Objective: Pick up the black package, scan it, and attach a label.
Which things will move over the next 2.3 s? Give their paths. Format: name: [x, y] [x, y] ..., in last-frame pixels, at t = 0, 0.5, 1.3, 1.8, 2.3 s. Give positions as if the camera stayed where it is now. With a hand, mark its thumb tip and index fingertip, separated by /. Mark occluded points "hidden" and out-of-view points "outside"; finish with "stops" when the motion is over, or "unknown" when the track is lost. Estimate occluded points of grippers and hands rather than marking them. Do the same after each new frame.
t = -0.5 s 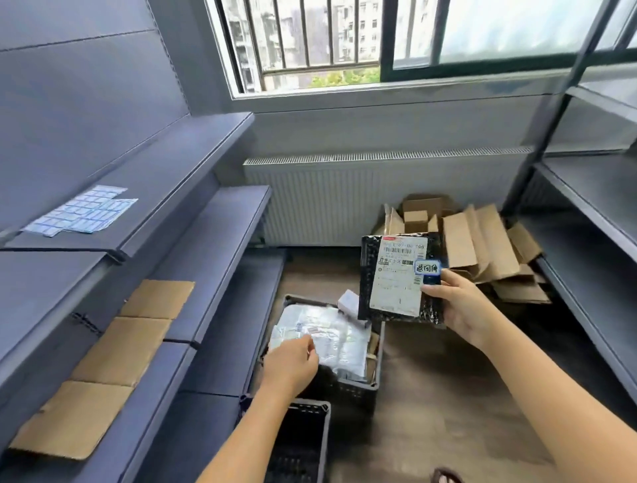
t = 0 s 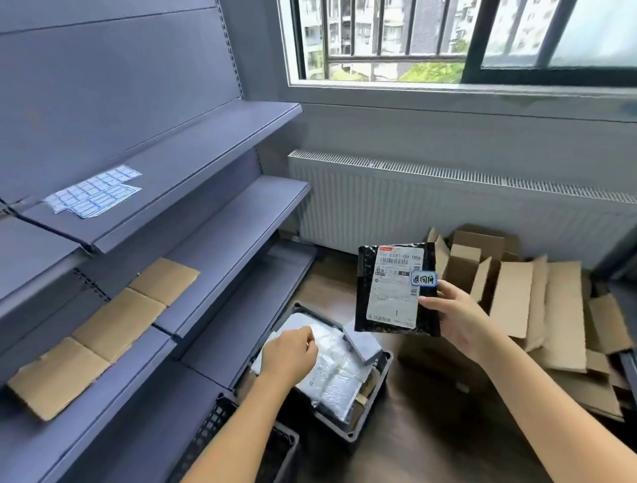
black plastic package with white shipping label: [396, 289] [366, 236] [292, 268] [324, 346] [327, 360]
left hand: [308, 335]/[310, 339] [315, 264]/[312, 280] [299, 292]/[296, 288] [330, 362]/[321, 371] [333, 376]/[332, 377]
right hand: [416, 301]/[410, 281] [381, 243]/[374, 231] [338, 257]/[337, 254] [359, 337]/[361, 328] [365, 350]/[365, 343]

